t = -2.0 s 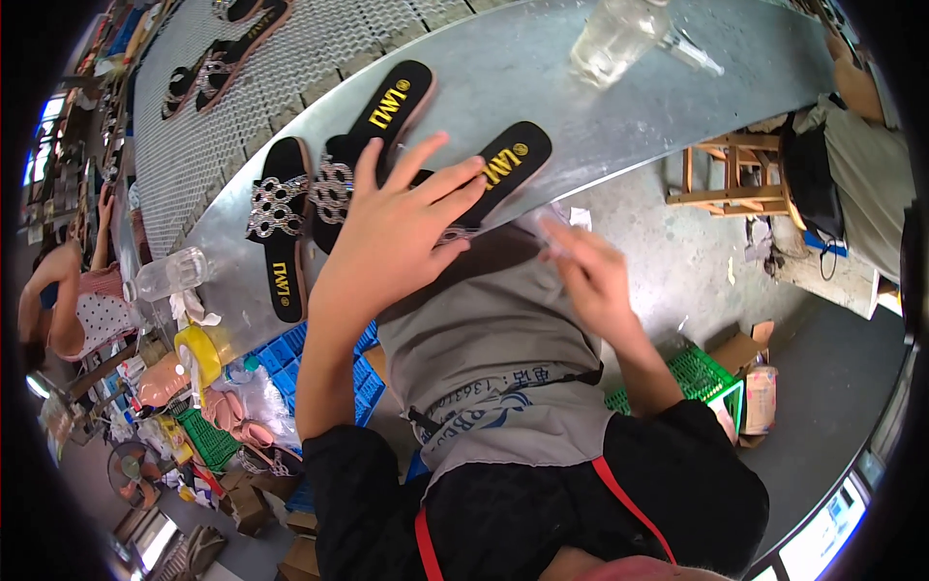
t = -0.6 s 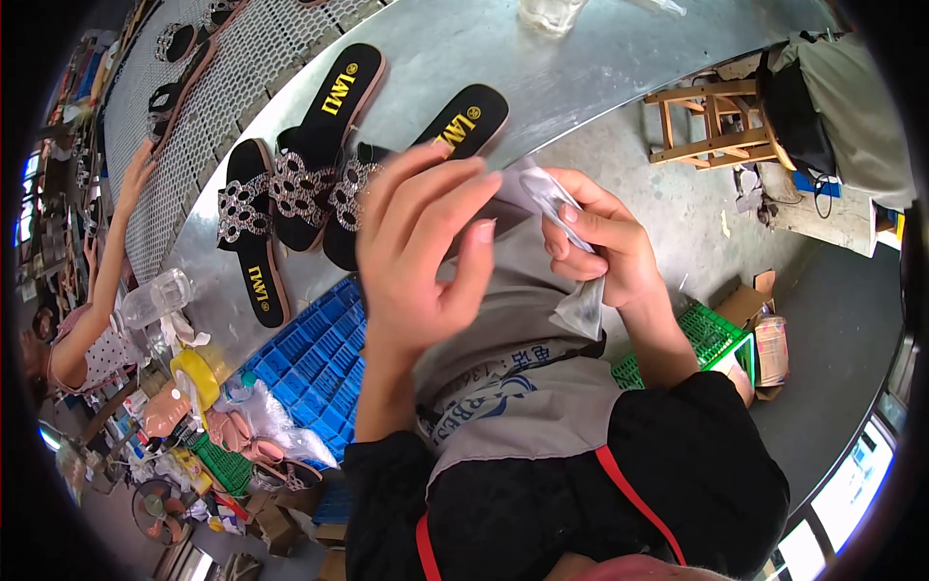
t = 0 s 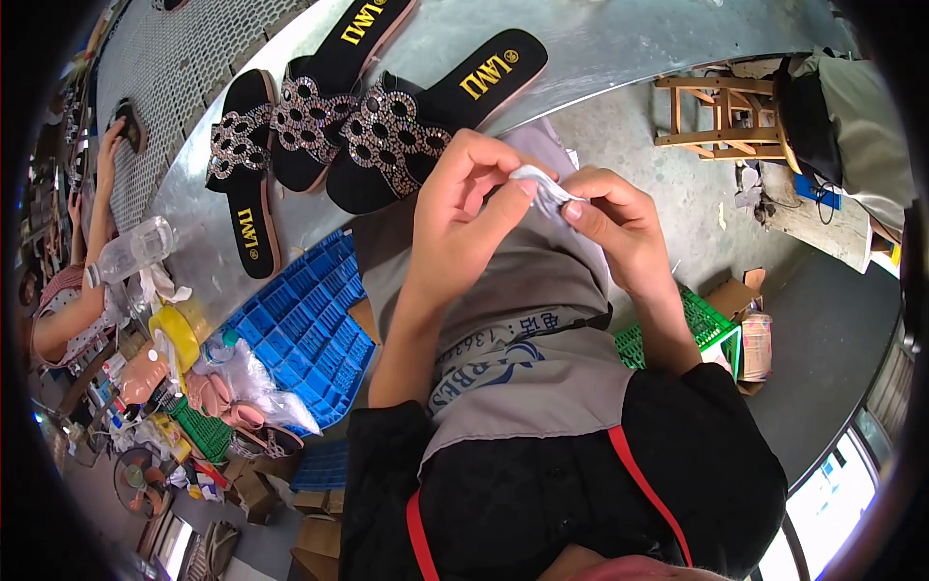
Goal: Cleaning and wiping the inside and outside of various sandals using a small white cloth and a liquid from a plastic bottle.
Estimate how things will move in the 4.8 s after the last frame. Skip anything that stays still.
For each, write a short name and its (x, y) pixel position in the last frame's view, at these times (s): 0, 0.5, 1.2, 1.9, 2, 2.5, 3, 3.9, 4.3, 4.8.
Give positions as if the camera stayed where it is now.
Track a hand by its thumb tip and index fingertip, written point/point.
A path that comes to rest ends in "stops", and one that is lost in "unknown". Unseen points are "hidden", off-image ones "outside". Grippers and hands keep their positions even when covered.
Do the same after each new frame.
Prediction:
small white cloth: (549, 193) (543, 183) (569, 234) (540, 214) (546, 210) (541, 225) (486, 202) (524, 219) (458, 252) (476, 250)
black rhinestone sandal: hidden hidden (198, 150) (198, 150) (198, 150) (198, 150) (198, 150) (211, 250) stops
left hand: (527, 186)/(517, 173) (502, 149)/(496, 164) (558, 406)/(550, 373) (504, 211)/(505, 192) (516, 215)/(511, 195) (485, 209)/(486, 156) (453, 231)/(466, 196) (213, 285)/(195, 244) (279, 293)/(265, 267) (462, 256)/(453, 228)
right hand: (571, 204)/(556, 185) (576, 146)/(558, 155) (553, 220)/(544, 200) (552, 225)/(541, 186) (551, 201)/(555, 186) (524, 225)/(506, 194) (475, 211)/(477, 191) (522, 199)/(521, 189) (483, 232)/(451, 229) (490, 262)/(482, 234)

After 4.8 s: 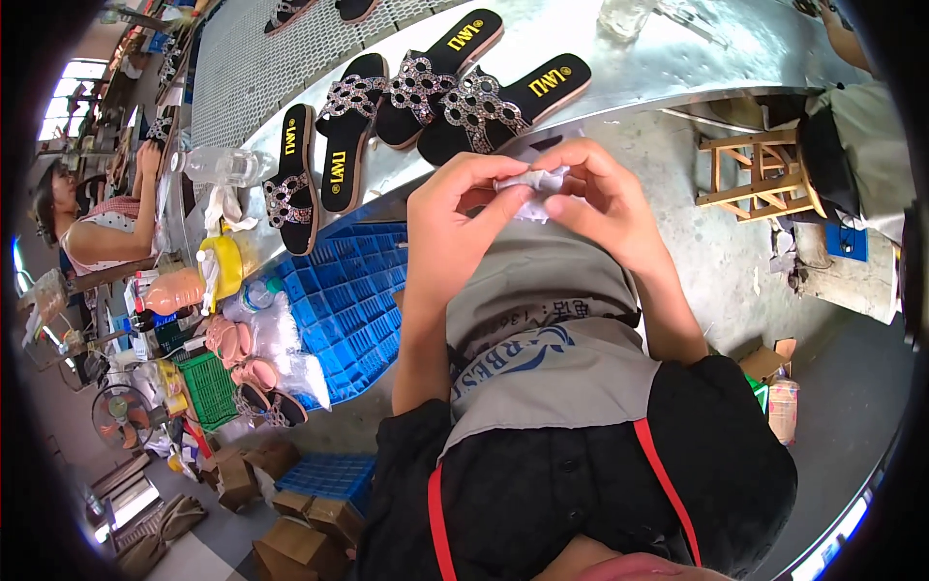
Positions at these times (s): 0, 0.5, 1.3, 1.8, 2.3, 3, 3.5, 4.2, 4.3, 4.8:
small white cloth: (534, 190) (569, 200) (586, 177) (564, 177) (550, 180) (527, 185) (543, 173) (620, 132) (622, 101) (730, 92)
left hand: (522, 196)/(519, 171) (553, 209)/(550, 183) (566, 181)/(574, 166) (560, 173)/(553, 175) (527, 189)/(519, 178) (509, 179)/(514, 172) (527, 114)/(536, 118) (578, 142)/(585, 113) (615, 161)/(632, 136) (611, 6)/outside
right hand: (544, 203)/(541, 175) (579, 188)/(575, 178) (592, 164)/(588, 160) (568, 195)/(568, 170) (564, 196)/(562, 190) (546, 203)/(532, 184) (571, 151)/(552, 156) (622, 92)/(601, 87) (622, 76)/(603, 70) (737, 79)/(725, 78)

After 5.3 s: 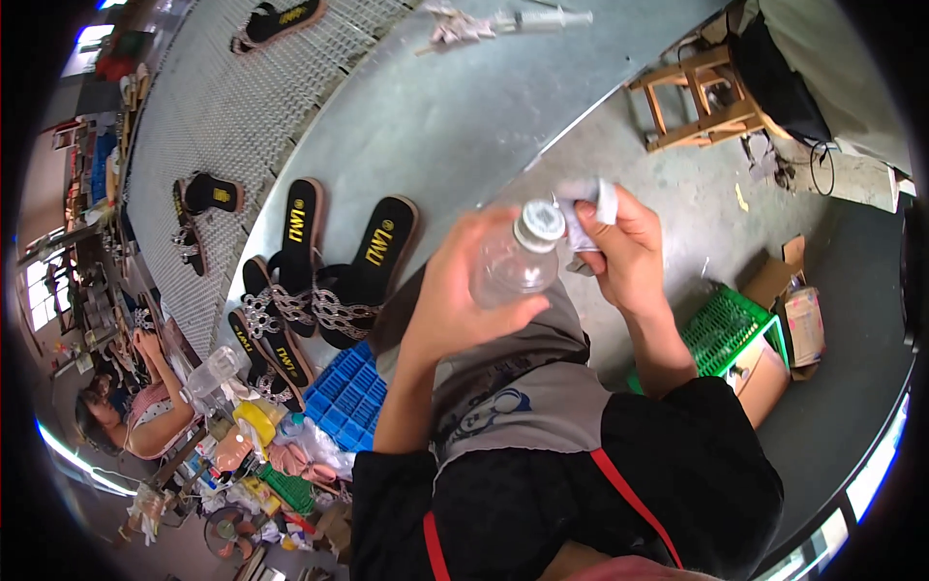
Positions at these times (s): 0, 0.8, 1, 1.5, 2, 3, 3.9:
small white cloth: (589, 215) (577, 247) (575, 241) (650, 185) (635, 301) (422, 228) (405, 227)
clear plastic bottle: (517, 259) (537, 304) (534, 300) (560, 203) (436, 92) (387, 133) (387, 133)
black rhinestone sandal: (298, 259) (298, 259) (298, 259) (298, 259) (298, 259) (343, 281) (347, 278)
left hand: (538, 299)/(511, 211) (560, 295)/(542, 274) (559, 282)/(547, 273) (592, 252)/(541, 165) (500, 119)/(406, 84) (369, 309)/(359, 276) (359, 306)/(362, 278)
right hand: (576, 209)/(557, 197) (573, 248)/(555, 236) (572, 240)/(554, 231) (628, 189)/(619, 170) (630, 295)/(624, 291) (448, 229)/(419, 233) (439, 232)/(415, 231)

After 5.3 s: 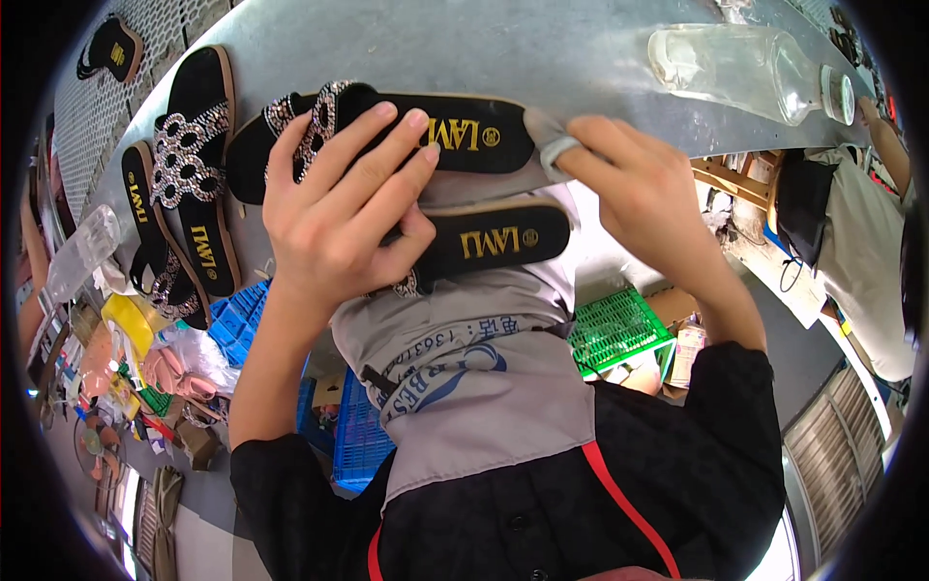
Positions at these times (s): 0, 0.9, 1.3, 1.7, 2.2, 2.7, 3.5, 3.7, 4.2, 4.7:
small white cloth: (549, 142) (563, 132) (551, 131) (532, 72) (534, 69) (582, 121) (533, 63) (528, 57) (522, 98) (507, 53)
black rhinestone sandal: (380, 141) (374, 127) (385, 127) (394, 125) (395, 124) (401, 127) (394, 125) (391, 127) (390, 121) (379, 129)
left hand: (396, 193)/(424, 157) (418, 178)/(424, 144) (458, 180)/(457, 116) (471, 179)/(461, 105) (470, 170)/(465, 101) (476, 175)/(464, 104) (469, 167)/(458, 100) (469, 166)/(463, 101) (462, 161)/(453, 100) (459, 163)/(446, 101)
right hand: (577, 173)/(554, 154) (599, 157)/(570, 133) (586, 168)/(560, 131) (550, 129)/(540, 92) (551, 123)/(542, 84) (588, 173)/(581, 131) (552, 114)/(541, 75) (544, 114)/(538, 75) (541, 148)/(537, 115) (551, 91)/(520, 55)

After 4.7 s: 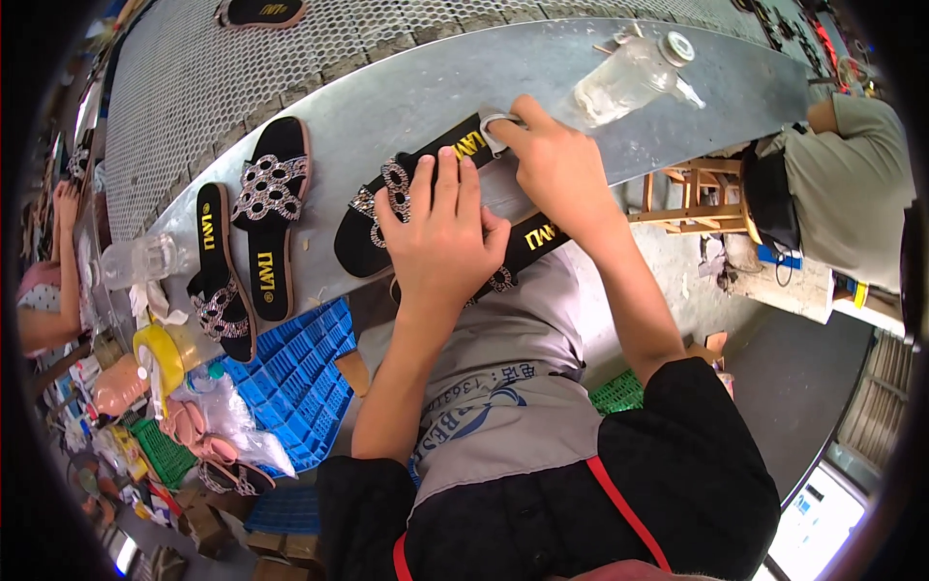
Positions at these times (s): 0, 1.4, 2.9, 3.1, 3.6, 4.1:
small white cloth: (495, 129) (551, 305) (486, 273) (483, 270) (497, 270) (504, 276)
black rhinestone sandal: (515, 254) (515, 254) (242, 64) (177, 31) stops
black rhinestone sandal: (414, 192) (412, 119) outside outside outside outside
black rhinestone sandal: (271, 214) (271, 214) (271, 214) (271, 214) (285, 210) (314, 192)
left hand: (473, 210)/(460, 164) (396, 272)/(400, 249) (209, 5)/(212, 7) outside (338, 264)/(299, 237) (337, 257)/(292, 231)
right hand: (528, 151)/(504, 129) (541, 316)/(523, 305) (476, 258)/(465, 262) (471, 252)/(462, 254) (487, 254)/(476, 252) (502, 281)/(490, 283)

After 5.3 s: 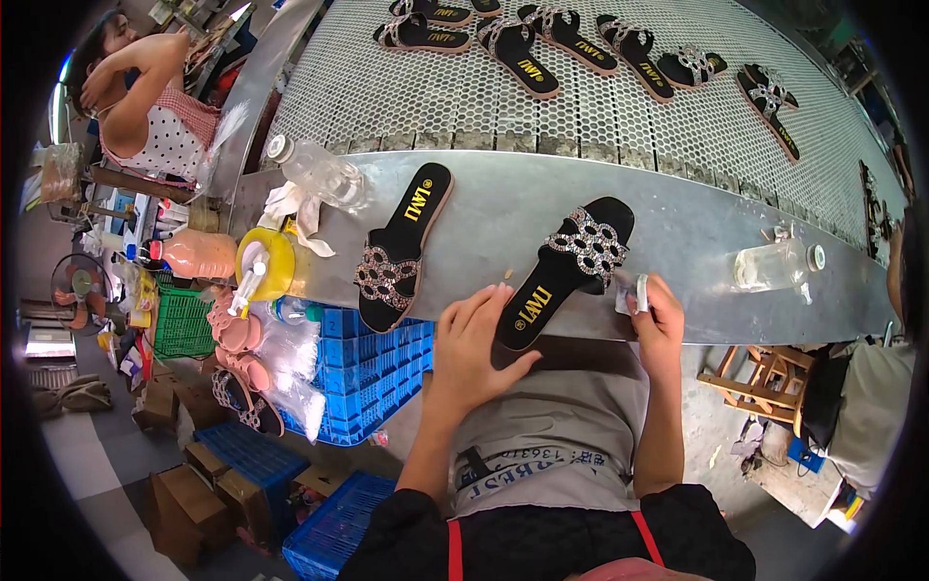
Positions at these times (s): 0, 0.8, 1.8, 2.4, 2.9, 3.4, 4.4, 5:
small white cloth: (631, 295) (634, 296) (539, 352) (675, 265) (670, 269) (666, 270) (639, 354) (678, 347)
black rhinestone sandal: (563, 273) (576, 275) (570, 258) (514, 289) (540, 344) (535, 314) (604, 264) (635, 250)
left hand: (526, 345)/(503, 287) (544, 347)/(524, 284) (526, 333)/(490, 277) (423, 284)/(412, 226) (452, 256)/(495, 210) (461, 206)/(537, 183) (582, 333)/(597, 316) (654, 296)/(681, 241)
right hand: (634, 308)/(631, 304) (638, 311)/(629, 294) (571, 366)/(553, 357) (673, 272)/(672, 256) (669, 277)/(661, 259) (673, 293)/(663, 275) (646, 369)/(635, 351) (674, 367)/(678, 346)

